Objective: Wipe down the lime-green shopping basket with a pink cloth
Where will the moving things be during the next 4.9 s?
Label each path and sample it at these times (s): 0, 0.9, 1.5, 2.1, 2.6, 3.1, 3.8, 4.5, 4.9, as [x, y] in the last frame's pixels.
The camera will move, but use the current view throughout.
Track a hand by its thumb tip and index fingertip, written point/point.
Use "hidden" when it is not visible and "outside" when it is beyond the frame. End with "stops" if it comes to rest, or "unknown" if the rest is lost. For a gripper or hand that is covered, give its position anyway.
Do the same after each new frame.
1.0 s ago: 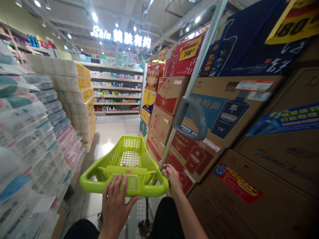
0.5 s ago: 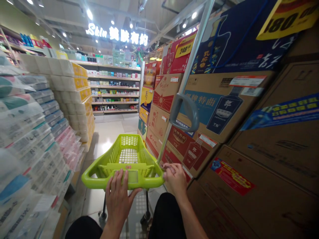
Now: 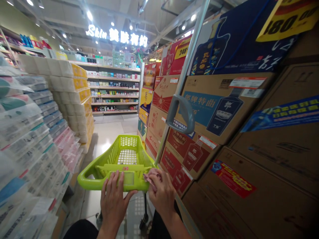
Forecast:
lime-green shopping basket cart: [124, 161] [124, 164] [121, 165] [121, 166] [122, 162] [116, 165] [113, 163] stops
pink cloth: [150, 179] [147, 185] [152, 182] [157, 177] [161, 163] [145, 160] [113, 184] [109, 185] [109, 184]
left hand: [133, 189]/[124, 173] [137, 192]/[127, 175] [136, 192]/[125, 176] [121, 188]/[111, 175] [117, 182]/[112, 181] [115, 192]/[108, 190] [116, 194]/[115, 183] [107, 177]/[105, 172] [106, 179]/[106, 173]
right hand: [153, 180]/[149, 178] [151, 191]/[145, 180] [152, 187]/[147, 180] [159, 183]/[156, 172] [161, 164]/[160, 161] [147, 160]/[143, 160] [120, 200]/[105, 186] [140, 147]/[138, 150] [138, 149]/[135, 151]

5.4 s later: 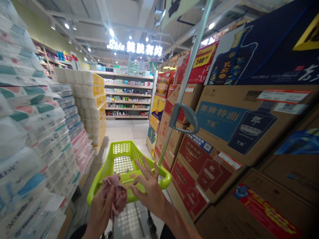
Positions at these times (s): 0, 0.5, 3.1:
pink cloth: [115, 193] outside outside
left hand: [114, 190]/[116, 184] [122, 220]/[131, 214] outside
right hand: [133, 185]/[134, 186] [137, 227]/[135, 215] outside

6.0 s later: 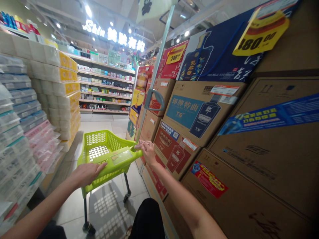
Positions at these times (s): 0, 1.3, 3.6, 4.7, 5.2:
lime-green shopping basket cart: [104, 156] [104, 157] [94, 151] [95, 149] [93, 153]
pink cloth: [140, 145] [139, 150] [129, 156] [129, 141] [128, 142]
left hand: [94, 178]/[105, 164] [118, 167]/[106, 177] [116, 170]/[110, 169] [115, 177]/[108, 176] [120, 181]/[114, 181]
right hand: [142, 145]/[140, 146] [138, 153]/[136, 149] [123, 159]/[129, 152] [127, 142]/[123, 144] [123, 143]/[123, 146]

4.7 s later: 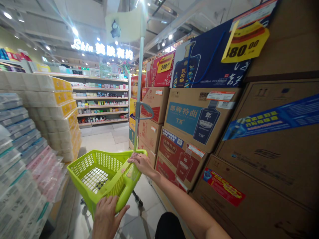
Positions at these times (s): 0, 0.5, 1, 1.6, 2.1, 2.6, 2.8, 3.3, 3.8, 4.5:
lime-green shopping basket cart: [102, 177] [101, 180] [105, 179] [104, 177] [104, 176] [105, 177] [104, 178] [104, 180] [104, 183] [98, 196]
pink cloth: [135, 158] [134, 159] [131, 169] [128, 174] [122, 190] [119, 189] [121, 199] [142, 185] [143, 186] [149, 178]
left hand: [127, 204]/[120, 203] [134, 207]/[127, 207] [134, 201]/[130, 204] [134, 199]/[126, 194] [112, 204]/[111, 192] [117, 203]/[115, 190] [118, 202]/[117, 190] [123, 205]/[119, 193] [131, 207]/[127, 195] [129, 208]/[120, 197]
right hand: [133, 161]/[130, 163] [130, 162]/[129, 165] [128, 172]/[128, 176] [132, 179]/[129, 185] [127, 190]/[124, 195] [121, 198]/[117, 199] [131, 202]/[120, 191] [149, 194]/[143, 184] [151, 190]/[143, 185] [158, 182]/[151, 176]

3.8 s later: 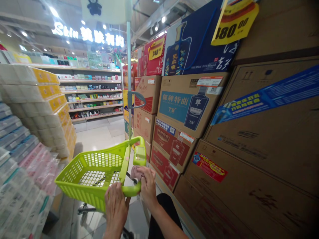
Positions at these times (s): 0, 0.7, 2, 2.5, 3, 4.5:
lime-green shopping basket cart: [99, 175] [94, 187] [85, 202] [85, 200] [86, 195] [89, 186]
pink cloth: [137, 173] [143, 166] hidden hidden [132, 159] [132, 177]
left hand: [127, 193]/[122, 184] [125, 194]/[116, 185] [123, 200]/[123, 192] [118, 200]/[121, 193] [117, 196]/[119, 190] [116, 187]/[114, 180]
right hand: [144, 177]/[137, 172] [151, 169]/[145, 164] unknown

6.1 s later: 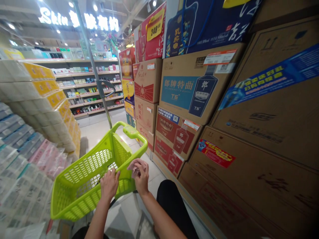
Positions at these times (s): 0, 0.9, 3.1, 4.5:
lime-green shopping basket cart: [96, 176] [98, 178] [100, 179] [102, 178]
pink cloth: [135, 167] [140, 174] [139, 177] [133, 161]
left hand: [119, 173]/[116, 173] [121, 174]/[117, 174] [123, 174]/[120, 172] [111, 188]/[111, 185]
right hand: [137, 172]/[133, 167] [138, 174]/[136, 173] [137, 174]/[138, 168] [132, 167]/[129, 161]

